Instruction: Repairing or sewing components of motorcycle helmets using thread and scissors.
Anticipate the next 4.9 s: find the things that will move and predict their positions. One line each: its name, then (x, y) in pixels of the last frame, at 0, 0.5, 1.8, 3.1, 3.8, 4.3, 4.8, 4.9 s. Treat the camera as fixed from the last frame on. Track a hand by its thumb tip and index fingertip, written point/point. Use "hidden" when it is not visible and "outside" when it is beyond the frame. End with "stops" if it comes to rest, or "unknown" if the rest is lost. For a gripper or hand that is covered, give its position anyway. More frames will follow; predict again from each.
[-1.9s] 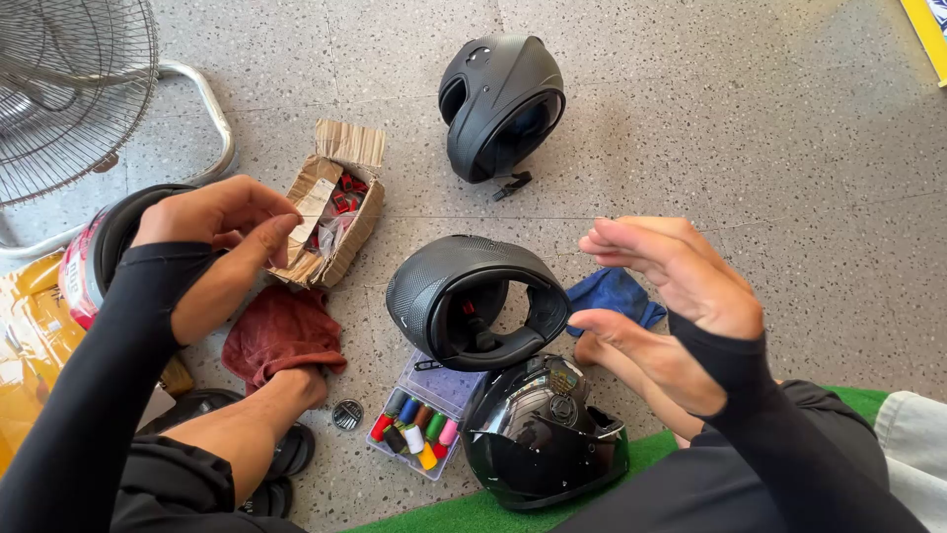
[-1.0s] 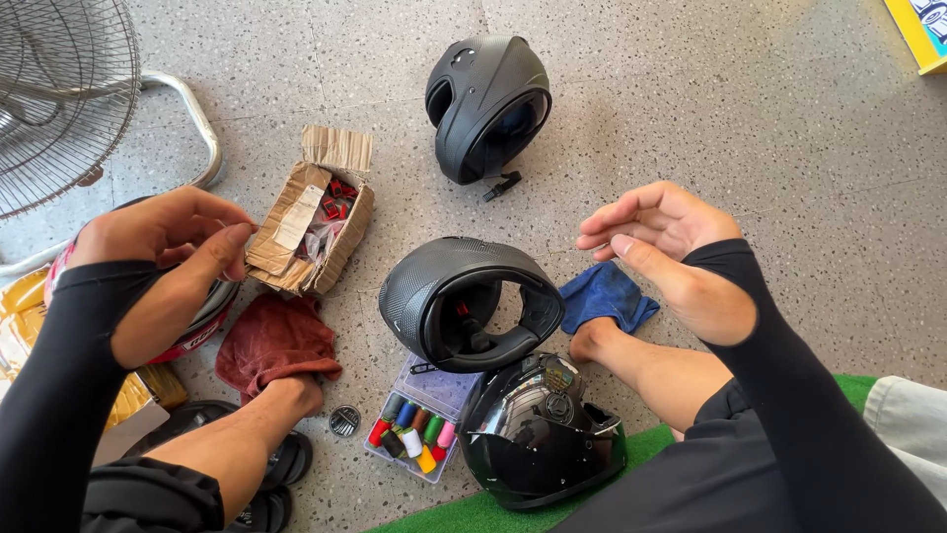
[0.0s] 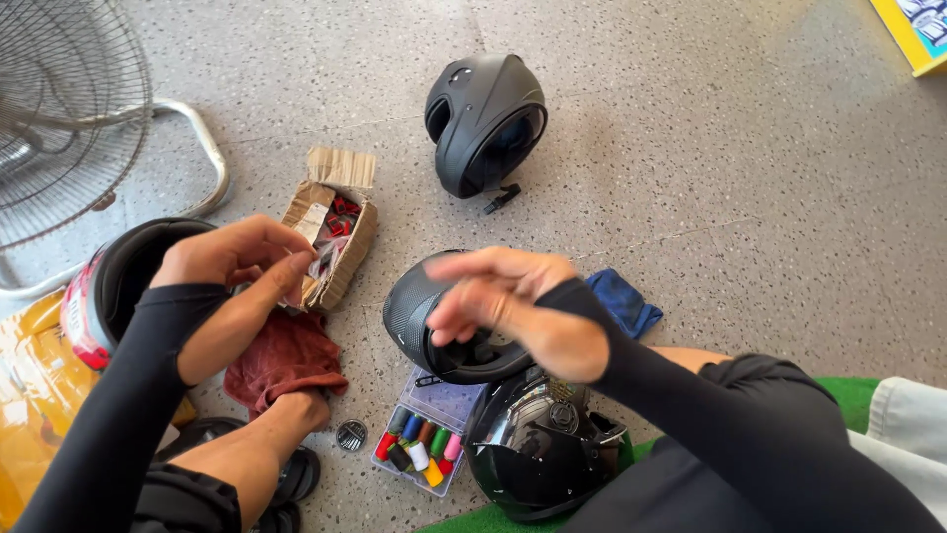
thin black sewing thread: (370, 269) (386, 272) (409, 299) (495, 314) (487, 298) (484, 298) (479, 288) (483, 289)
left hand: (300, 262)/(308, 260) (301, 255)/(309, 252) (275, 303)/(267, 302) (492, 328)/(521, 289) (466, 301)/(481, 307) (458, 290)/(476, 297) (464, 299)/(479, 305) (471, 299)/(486, 305)
right hand: (465, 318)/(435, 252) (491, 338)/(454, 314) (594, 334)/(549, 326) (500, 327)/(476, 318) (514, 286)/(494, 287) (543, 320)/(520, 318) (500, 311)/(480, 286) (502, 304)/(484, 285)

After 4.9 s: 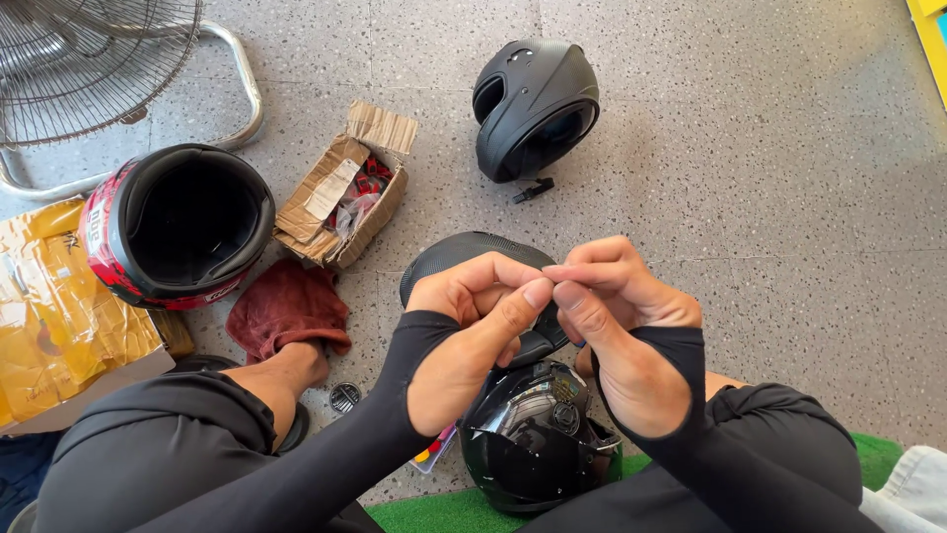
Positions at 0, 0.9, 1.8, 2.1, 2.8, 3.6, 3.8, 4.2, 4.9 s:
thin black sewing thread: (549, 281) (560, 316) (562, 342) (548, 324) (534, 316) (537, 302) (538, 296) (547, 290) (530, 281)
left hand: (540, 290)/(549, 299) (550, 345)/(587, 298) (540, 377)/(561, 346) (535, 332)/(530, 320) (522, 312)/(524, 314) (524, 307)/(541, 307) (529, 305)/(546, 306) (526, 310)/(524, 310) (511, 296)/(522, 293)
right hand: (564, 300)/(549, 277) (572, 315)/(562, 312) (570, 356)/(550, 341) (575, 340)/(557, 328) (583, 339)/(578, 320) (556, 319)/(582, 280) (559, 304)/(585, 271) (560, 304)/(593, 271) (550, 323)/(585, 265)

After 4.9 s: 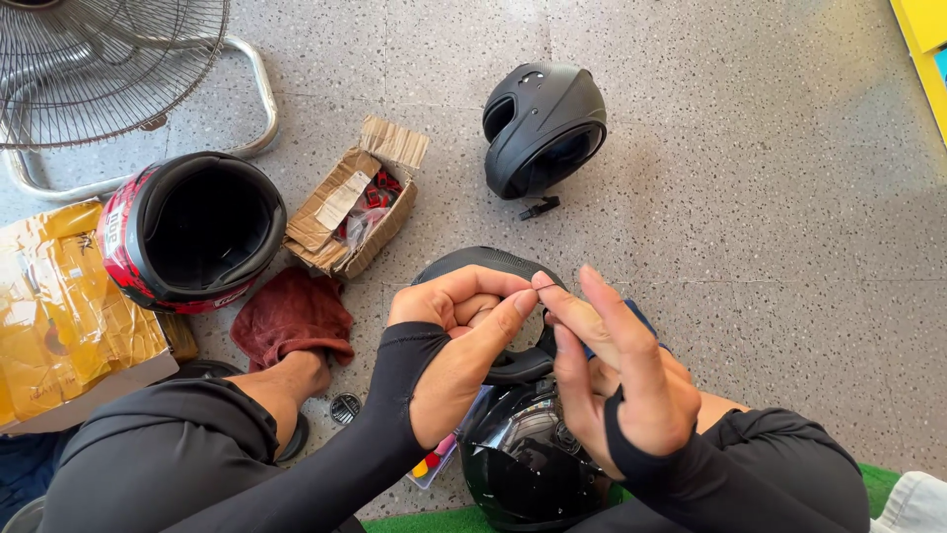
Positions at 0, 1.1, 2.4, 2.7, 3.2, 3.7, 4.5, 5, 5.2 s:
thin black sewing thread: (545, 287) (557, 314) (555, 315) (563, 314) (547, 320) (551, 322) (551, 323) (557, 324) (560, 324)
left hand: (525, 301)/(534, 300) (551, 335)/(543, 313) (538, 328)/(534, 329) (538, 329)/(534, 330) (536, 322)/(534, 323) (540, 328)/(534, 329) stops
right hand: (563, 329)/(602, 273) (575, 329)/(600, 274) (578, 329)/(575, 317) (613, 310)/(604, 302) (611, 321)/(631, 257) (561, 344)/(569, 311) (570, 344)/(560, 318) (599, 319)/(572, 301) (604, 313)/(580, 298)

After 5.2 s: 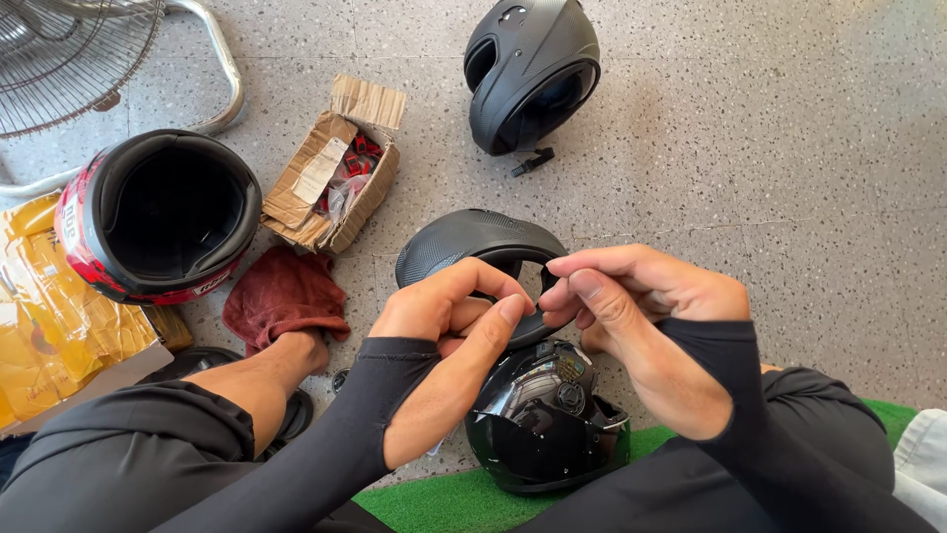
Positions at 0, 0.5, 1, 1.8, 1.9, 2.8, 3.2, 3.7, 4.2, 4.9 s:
thin black sewing thread: (540, 301) (552, 292) (547, 279) (551, 268) (550, 268) (547, 286) (542, 288) (528, 298) (530, 299) (545, 306)
left hand: (516, 307)/(517, 311) (515, 321)/(522, 328) (500, 311)/(508, 330) (484, 302)/(493, 327) (483, 302)/(492, 327) (506, 305)/(517, 307) (502, 298)/(513, 293) (496, 289)/(508, 287) (503, 295)/(512, 292) (524, 320)/(525, 308)
right hand: (588, 284)/(562, 268) (598, 260)/(574, 249) (609, 250)/(585, 245) (631, 231)/(609, 237) (632, 230)/(610, 236) (604, 275)/(577, 262) (598, 286)/(577, 273) (565, 324)/(546, 309) (568, 318)/(546, 308) (613, 300)/(588, 278)

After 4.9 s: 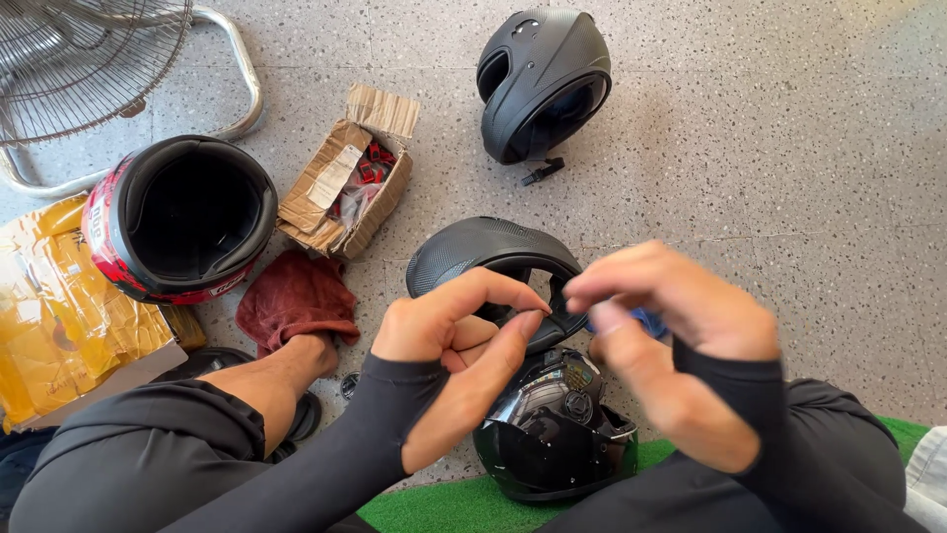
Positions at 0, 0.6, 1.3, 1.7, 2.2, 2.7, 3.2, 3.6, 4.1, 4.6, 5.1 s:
thin black sewing thread: (550, 312) (548, 324) (548, 328) (552, 329) (520, 363) (503, 359) (491, 360) (497, 328) (494, 348) (496, 350) (540, 336)
left hand: (529, 326)/(530, 314) (532, 339)/(533, 322) (532, 344)/(534, 324) (534, 345)/(532, 326) (540, 349)/(537, 323) (525, 337)/(523, 317) (519, 323)/(515, 307) (518, 314)/(507, 304) (523, 317)/(518, 304) (502, 301)/(497, 292) (533, 352)/(534, 326)
right hand: (617, 307)/(592, 285) (569, 341)/(555, 340) (573, 340)/(562, 342) (581, 337)/(565, 339) (603, 325)/(591, 324) (561, 395)/(546, 333) (556, 391)/(534, 329) (544, 386)/(537, 359) (561, 346)/(551, 307) (572, 374)/(540, 349) (606, 335)/(584, 307)

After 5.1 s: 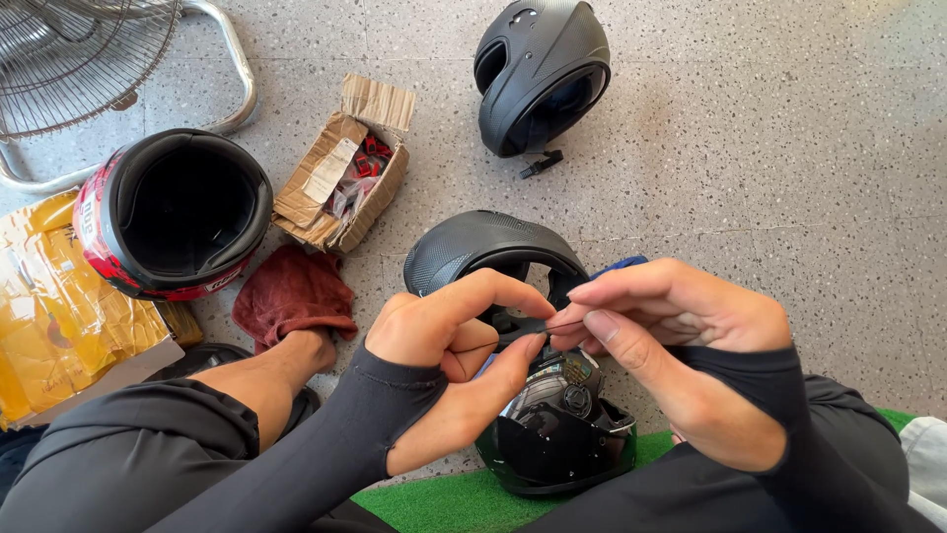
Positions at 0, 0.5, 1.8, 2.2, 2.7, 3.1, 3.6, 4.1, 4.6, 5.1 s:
thin black sewing thread: (540, 330) (563, 313) (558, 315) (557, 313) (565, 322) (564, 316) (556, 313) (540, 308) (545, 310) (561, 286)
left hand: (533, 347)/(534, 319) (527, 334)/(525, 317) (521, 316)/(536, 312) (528, 318)/(532, 319) (563, 361)/(540, 313) (555, 338)/(543, 324) (540, 328)/(543, 332) (525, 322)/(527, 329) (527, 324)/(531, 334) (509, 304)/(521, 306)
right hand: (608, 328)/(584, 300) (624, 310)/(609, 278) (615, 319)/(590, 293) (613, 317)/(617, 285) (588, 330)/(611, 303) (572, 323)/(609, 299) (570, 317)/(594, 283) (560, 323)/(557, 289) (576, 301)/(574, 280) (613, 281)/(613, 260)

